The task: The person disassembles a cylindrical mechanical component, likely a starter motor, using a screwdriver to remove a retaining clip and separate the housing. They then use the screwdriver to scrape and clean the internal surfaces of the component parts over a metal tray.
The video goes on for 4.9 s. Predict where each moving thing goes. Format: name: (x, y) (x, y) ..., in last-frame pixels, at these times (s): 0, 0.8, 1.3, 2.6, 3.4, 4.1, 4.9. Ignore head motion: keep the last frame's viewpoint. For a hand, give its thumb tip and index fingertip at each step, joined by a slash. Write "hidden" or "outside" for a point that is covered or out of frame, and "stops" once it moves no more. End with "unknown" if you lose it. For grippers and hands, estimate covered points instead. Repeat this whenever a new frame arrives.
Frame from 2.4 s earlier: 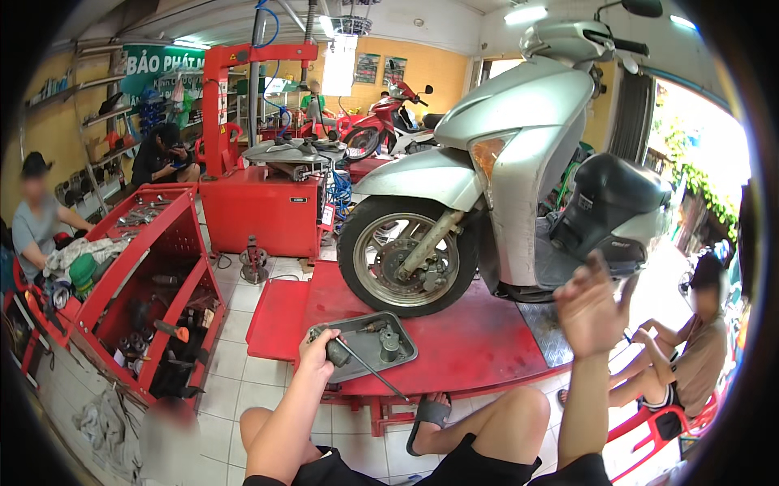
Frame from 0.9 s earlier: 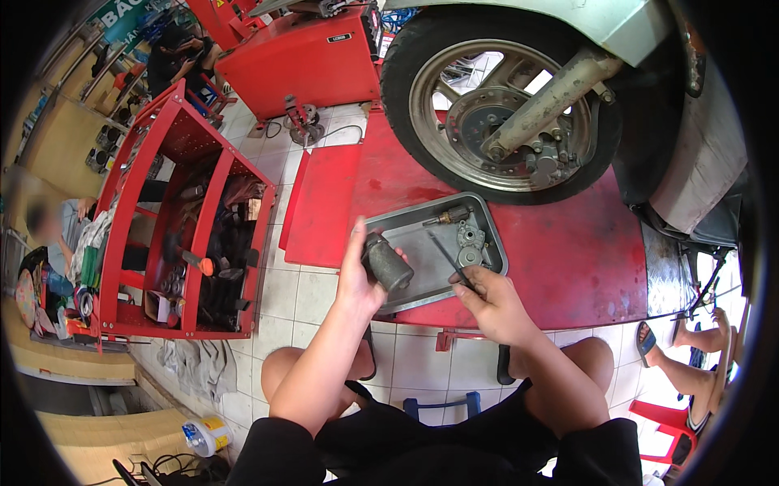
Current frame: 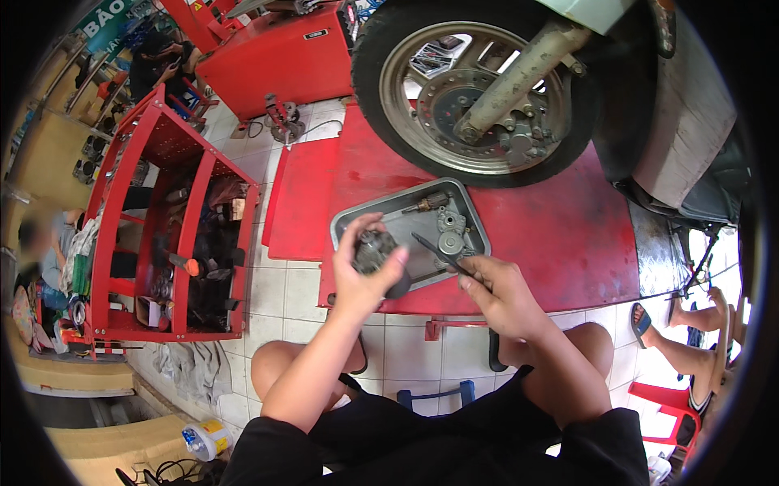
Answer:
thin black screwdriver shaft: (448, 260) (477, 237) (503, 223) (501, 227) (525, 219) (497, 202) (503, 212)
complete dark grey starter motor: (380, 258) (370, 238) hidden (374, 252) stops
cylindrical metal motor housing: (450, 244) (450, 244) (450, 244) (450, 238) (413, 257) (402, 275) (409, 267)
left hand: (406, 251)/(384, 219) (394, 238)/(355, 233) (385, 232)/(361, 219) (429, 243)/(424, 236) (409, 271)/(401, 246) (394, 268)/(389, 252) (405, 249)/(400, 234)
right hand: (471, 277)/(462, 263) (498, 254)/(494, 244) (514, 234)/(515, 228) (524, 241)/(518, 236) (509, 230)/(512, 221) (491, 213)/(498, 203) (500, 224)/(508, 212)

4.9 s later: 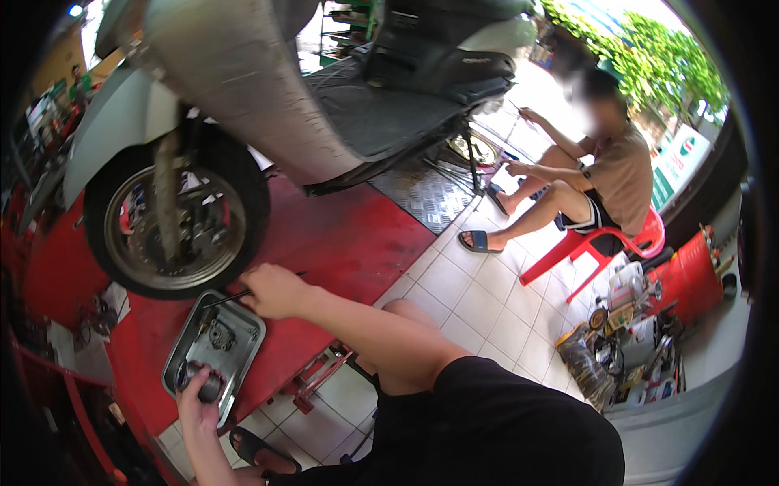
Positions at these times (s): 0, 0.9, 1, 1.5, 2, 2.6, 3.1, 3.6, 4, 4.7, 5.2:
thin black screwdriver shaft: (243, 293) (208, 335) (205, 333) (200, 253) (228, 348) (239, 409) (261, 410) (218, 298) (222, 331) (205, 296) (209, 346)
cylindrical metal motor housing: (201, 384) (110, 408) (109, 406) (143, 393) (206, 393) (198, 391) (208, 401) (170, 394) (160, 390) (163, 390) (183, 384)
motor armature with shaft: (206, 318) (198, 309) (197, 308) (191, 301) (195, 381) (205, 390) (213, 400) (164, 383) (153, 379) (177, 383) (198, 377)
grey metal motor end cap: (220, 335) (220, 335) (220, 335) (220, 335) (220, 335) (220, 335) (220, 335) (220, 335) (221, 336) (189, 336) (189, 373)
left hand: (202, 371)/(195, 363) (127, 373)/(118, 371) (129, 372)/(118, 368) (179, 373)/(160, 364) (239, 392)/(223, 379) (235, 385)/(214, 372) (247, 394)/(223, 380) (187, 372)/(180, 369) (177, 370)/(168, 369) (192, 375)/(165, 365) (218, 371)/(187, 363)
right hand: (247, 303)/(249, 288) (216, 332)/(211, 323) (216, 330)/(211, 322) (194, 275)/(194, 274) (205, 359)/(198, 357) (225, 388)/(209, 385) (236, 408)/(219, 401) (209, 318)/(211, 307) (234, 348)/(233, 319) (213, 358)/(199, 318) (224, 386)/(187, 347)

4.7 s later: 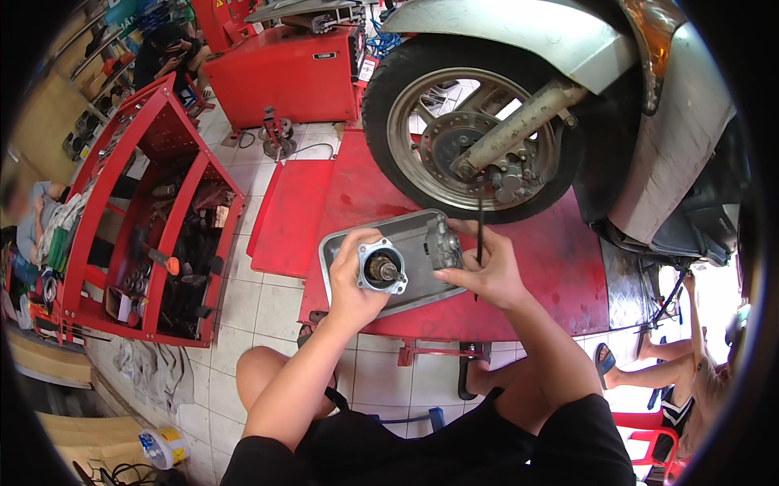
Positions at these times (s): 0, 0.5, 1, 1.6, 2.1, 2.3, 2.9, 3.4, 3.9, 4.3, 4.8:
thin black screwdriver shaft: (480, 225) (465, 272) (441, 283) (447, 283) (473, 265) (469, 267) (458, 279) (466, 281) (464, 290) (461, 277) (463, 287)
cylindrical metal motor housing: (381, 269) (398, 278) (391, 284) (396, 287) (406, 288) (405, 288) (407, 299) (413, 305) (414, 310) (410, 299) (410, 303)
motor armature with shaft: (383, 269) (405, 279) (399, 286) (404, 287) (425, 278) (427, 277) hidden hidden hidden hidden hidden
grey metal motor end cap: (442, 244) (436, 280) (427, 286) (430, 286) (445, 271) (446, 271) (433, 291) (438, 296) (440, 303) (433, 296) (434, 299)
left hand: (394, 271)/(384, 243) (418, 288)/(404, 258) (406, 297)/(397, 267) (399, 300)/(397, 265) (414, 301)/(399, 266) (413, 302)/(399, 269) (418, 315)/(406, 281) (420, 320)/(414, 291) (425, 327)/(414, 295) (408, 307)/(413, 296) (407, 316)/(415, 296)
right hand: (438, 278)/(448, 233) (437, 313)/(442, 254) (433, 313)/(431, 260) (438, 317)/(436, 260) (454, 291)/(443, 254) (470, 284)/(446, 264) (445, 320)/(433, 267) (448, 326)/(441, 279) (455, 328)/(445, 281) (436, 329)/(443, 288) (440, 328)/(440, 277)

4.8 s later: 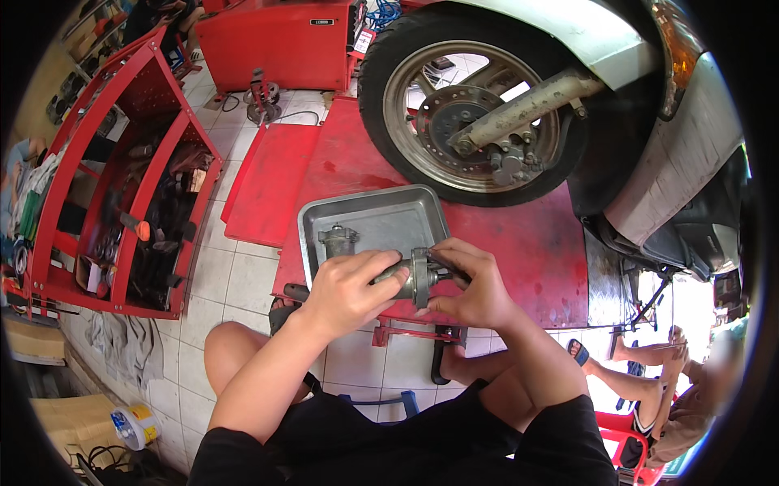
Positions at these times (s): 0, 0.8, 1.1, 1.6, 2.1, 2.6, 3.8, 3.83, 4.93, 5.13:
thin black screwdriver shaft: (450, 267) (448, 299) (453, 287) (454, 266) (453, 289) (449, 264) (443, 257) (446, 257) (424, 256) (425, 253)
left hand: (388, 295)/(399, 274) (412, 316)/(404, 276) (408, 313)/(404, 275) unknown
right hand: (424, 310)/(427, 255) (444, 309)/(430, 263) (437, 315)/(428, 261) (423, 297)/(419, 267) (430, 253)/(426, 281) (440, 260)/(427, 276) (432, 289)/(440, 265) (433, 290)/(439, 269) (430, 254)/(446, 296) (429, 257)/(446, 292)

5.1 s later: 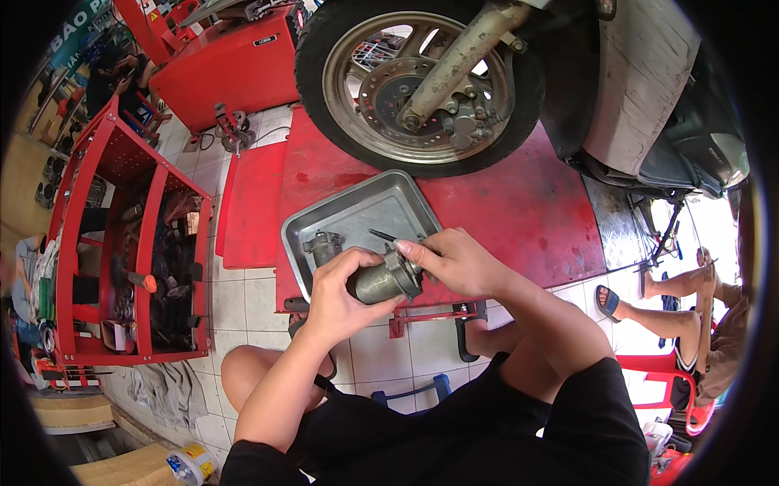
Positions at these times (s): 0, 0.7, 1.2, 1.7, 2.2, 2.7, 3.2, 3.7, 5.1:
thin black screwdriver shaft: (399, 241) (419, 241) (418, 242) (421, 237) (427, 236) (420, 241) (414, 241) (422, 231) (427, 230)
cylindrical metal motor housing: (375, 282) (377, 285) (376, 286) (378, 284) (352, 273) (359, 273) (361, 277) (370, 284) (388, 202)
grey metal motor end cap: (405, 270) (407, 275) (406, 276) (407, 271) (385, 252) (392, 267) (394, 275) (400, 296) (388, 239)
left hand: (397, 296)/(377, 265) (402, 303)/(381, 268) (400, 300)/(381, 269) (399, 300)/(379, 266) (383, 285)/(348, 252) (374, 284)/(366, 259) (379, 293)/(373, 264) (381, 314)/(389, 268) (343, 236)/(351, 213)
right hand: (400, 244)/(435, 274) (415, 288)/(395, 242) (412, 288)/(394, 246) (412, 280)/(401, 233) (398, 300)/(396, 231) (397, 311)/(386, 242) (400, 299)/(392, 248) (406, 269)/(403, 265) (412, 242)/(407, 219)

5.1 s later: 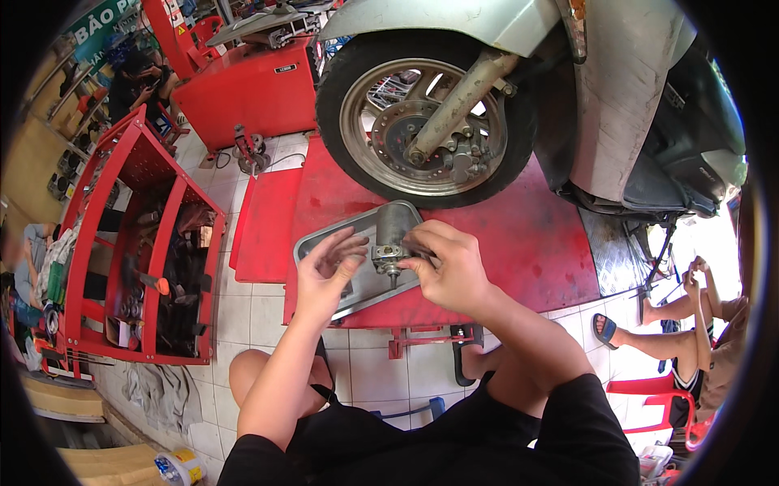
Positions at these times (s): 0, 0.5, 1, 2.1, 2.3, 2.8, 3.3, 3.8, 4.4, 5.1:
thin black screwdriver shaft: (426, 253) (398, 309) (420, 277) (438, 257) (438, 257) (440, 257) (450, 244) (436, 251) (432, 261) (413, 283)
cylindrical metal motor housing: (393, 227) (358, 254) (322, 253) (328, 282) (330, 291) (336, 285) (307, 261) (306, 255) (360, 280) (363, 267)
grey metal motor end cap: (392, 259) (366, 288) (340, 282) hidden hidden hidden (329, 283) (326, 276) (342, 297) (359, 294)
left hand: (353, 254)/(360, 236) (312, 247)/(374, 248) (274, 247)/(335, 243) (267, 256)/(334, 258) (267, 262)/(337, 262) (276, 258)/(343, 259) (260, 245)/(319, 244) (262, 242)/(317, 239) (304, 266)/(356, 255) (309, 257)/(353, 248)
right hand: (413, 263)/(409, 242) (394, 300)/(376, 283) (398, 267)/(398, 246) (434, 268)/(434, 260) (435, 263)/(435, 259) (436, 264)/(435, 260) (440, 258)/(443, 247) (427, 259)/(429, 252) (390, 275)/(387, 267) (385, 288)/(387, 275)

